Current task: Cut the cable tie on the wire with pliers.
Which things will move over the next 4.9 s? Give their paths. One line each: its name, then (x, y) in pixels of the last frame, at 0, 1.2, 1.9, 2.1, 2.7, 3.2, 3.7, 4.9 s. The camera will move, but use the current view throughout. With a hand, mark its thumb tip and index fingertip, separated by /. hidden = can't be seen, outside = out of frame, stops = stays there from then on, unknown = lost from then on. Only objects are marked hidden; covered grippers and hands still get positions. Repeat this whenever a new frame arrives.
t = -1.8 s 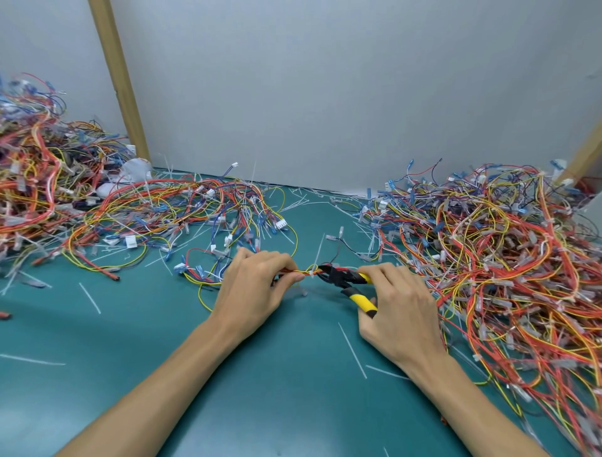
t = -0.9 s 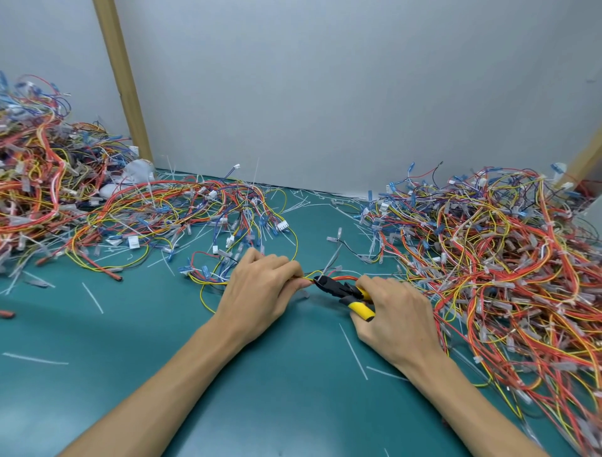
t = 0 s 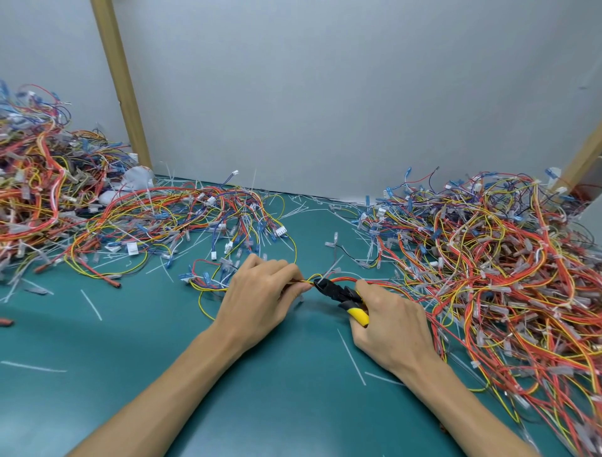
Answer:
left hand: (308, 281)/(296, 286) (308, 281)/(295, 286) (308, 282)/(296, 286) (308, 282)/(296, 287) (306, 282)/(298, 294) stops
right hand: (349, 313)/(363, 305) (355, 318)/(360, 292) (360, 319)/(362, 309) (362, 320)/(363, 308) (363, 319)/(364, 307) (362, 318)/(363, 305) (363, 321)/(360, 297) (371, 326)/(368, 311)

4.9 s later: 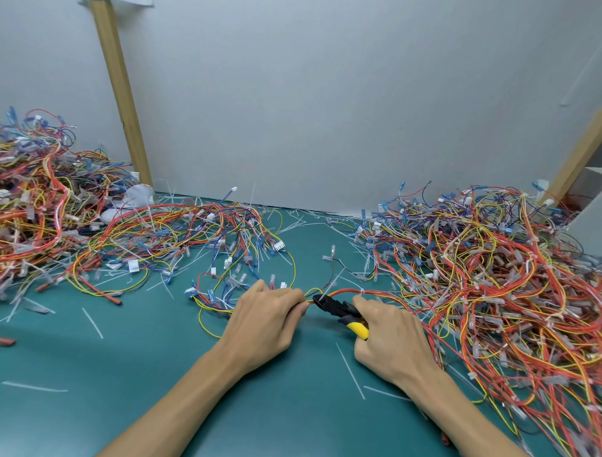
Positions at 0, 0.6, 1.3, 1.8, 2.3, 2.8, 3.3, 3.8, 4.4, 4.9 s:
left hand: (305, 301)/(295, 313) (307, 301)/(300, 312) (310, 302)/(303, 314) (309, 304)/(302, 315) (306, 302)/(299, 315) (299, 297)/(297, 309) (302, 298)/(296, 310) (303, 302)/(293, 317) (304, 306)/(290, 319) (301, 314)/(289, 325)
right hand: (369, 339)/(366, 324) (357, 335)/(357, 309) (361, 335)/(362, 323) (362, 336)/(364, 324) (358, 333)/(363, 320) (358, 329)/(363, 299) (356, 328)/(359, 299) (351, 329)/(359, 305) (346, 331)/(367, 315) (350, 331)/(367, 317)

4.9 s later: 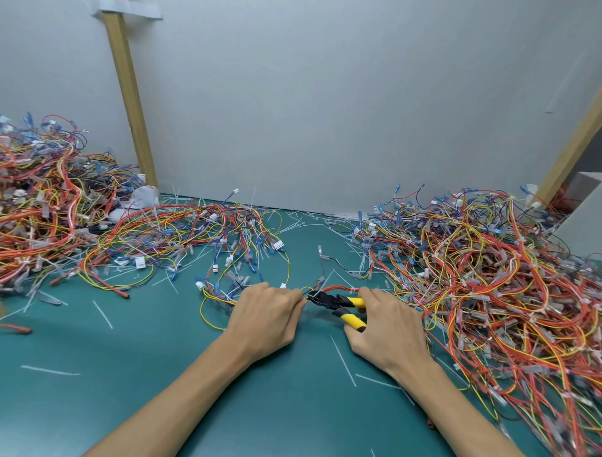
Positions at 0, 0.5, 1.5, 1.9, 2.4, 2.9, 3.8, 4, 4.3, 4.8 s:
yellow and black cutting pliers: (340, 306) (339, 306) (344, 301) (343, 303) (342, 303) (342, 302) (340, 304) (343, 298) (366, 282) (407, 276)
red and yellow wire harness: (305, 294) (305, 293) (309, 285) (306, 288) (306, 288) (306, 289) (305, 287) (303, 284) (301, 282) (303, 279)
left hand: (298, 308)/(286, 317) (299, 301)/(286, 312) (302, 285)/(299, 285) (300, 285)/(295, 293) (299, 286)/(294, 293) (299, 287)/(295, 294) (299, 286)/(293, 293) (294, 284)/(290, 291) (290, 279)/(287, 287) (285, 278)/(288, 283)
right hand: (343, 324)/(360, 311) (343, 320)/(363, 317) (346, 319)/(371, 321) (346, 320)/(368, 320) (345, 319)/(370, 322) (345, 318)/(372, 321) (348, 322)/(365, 311) (352, 312)/(361, 284) (363, 301)/(380, 272) (383, 276)/(394, 278)

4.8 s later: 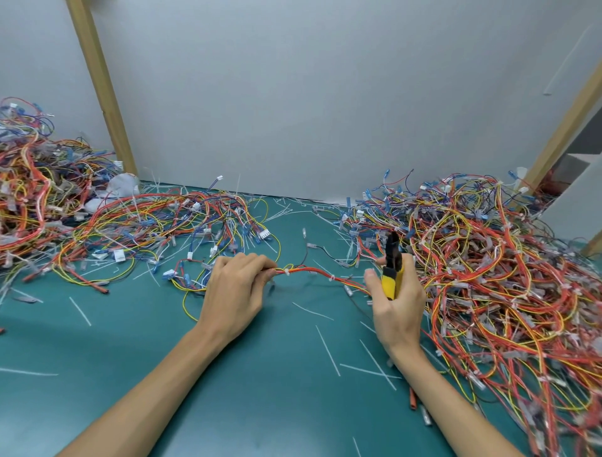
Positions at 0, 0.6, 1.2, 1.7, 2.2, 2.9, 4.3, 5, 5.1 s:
yellow and black cutting pliers: (391, 267) (415, 277) (397, 283) (391, 283) (372, 277) (351, 284) (396, 284) stops
red and yellow wire harness: (287, 270) (288, 280) (292, 308) (289, 308) (292, 293) (304, 303) stops
left hand: (269, 270)/(272, 275) (277, 274)/(283, 264) (316, 307)/(318, 303) (308, 308)/(316, 305) (287, 294)/(316, 288) (304, 294)/(299, 319) (301, 294)/(295, 311) stops
right hand: (368, 267)/(379, 269) (394, 267)/(389, 275) (376, 289)/(373, 293) (372, 290)/(368, 295) (351, 288)/(336, 276) (329, 303)/(336, 303) (377, 293)/(396, 293) stops

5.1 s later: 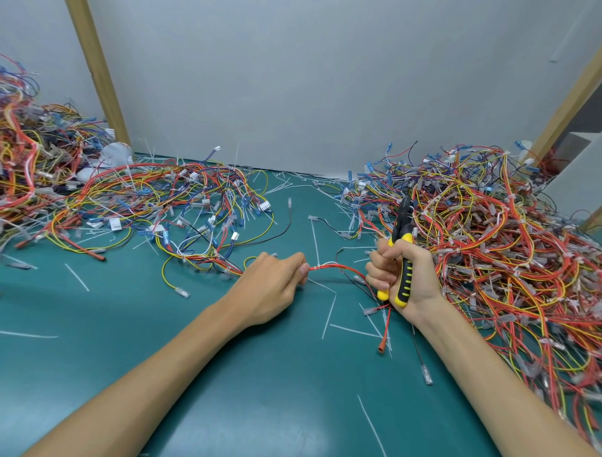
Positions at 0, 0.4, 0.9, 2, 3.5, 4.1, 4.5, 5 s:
yellow and black cutting pliers: (402, 250) (397, 250) (385, 243) (339, 269) (332, 270) stops
red and yellow wire harness: (305, 269) (303, 272) (294, 264) stops
left hand: (305, 261)/(299, 278) (305, 268)/(300, 288) (294, 261)/(293, 272) (293, 260)/(290, 269) (285, 254)/(283, 265) (289, 253)/(286, 265) stops
right hand: (380, 257)/(400, 257) (374, 257)/(395, 260) (365, 265)/(377, 260) (345, 285)/(346, 255) (335, 279)/(332, 257) (335, 284)/(345, 276) stops

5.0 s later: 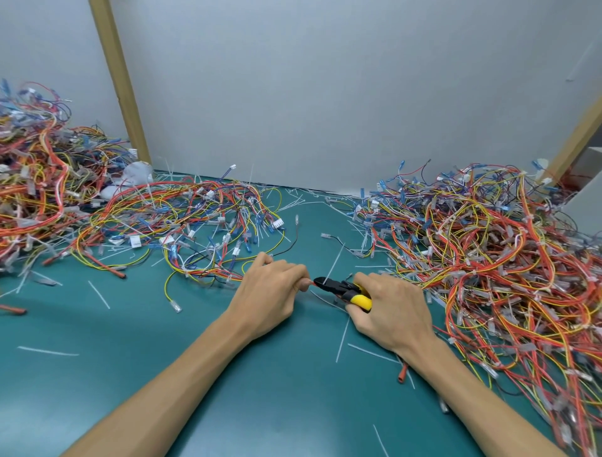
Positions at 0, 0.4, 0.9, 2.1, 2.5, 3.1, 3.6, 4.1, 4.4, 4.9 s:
yellow and black cutting pliers: (346, 291) (348, 292) (349, 292) (363, 297) (362, 297) (358, 297) (357, 297) (356, 296) (357, 297) (361, 292)
red and yellow wire harness: (309, 282) (310, 283) (311, 283) (321, 289) stops
left hand: (304, 274)/(299, 287) (303, 277)/(303, 287) (303, 276)/(302, 287) (315, 282)/(312, 291) stops
right hand: (346, 305)/(360, 298) (352, 304)/(363, 291) (353, 306)/(367, 293) (363, 310)/(384, 310) (363, 310)/(382, 310) (366, 311)/(380, 306) (367, 313)/(376, 303) (368, 312)/(375, 302) (374, 310)/(378, 305) (375, 308)/(378, 304)

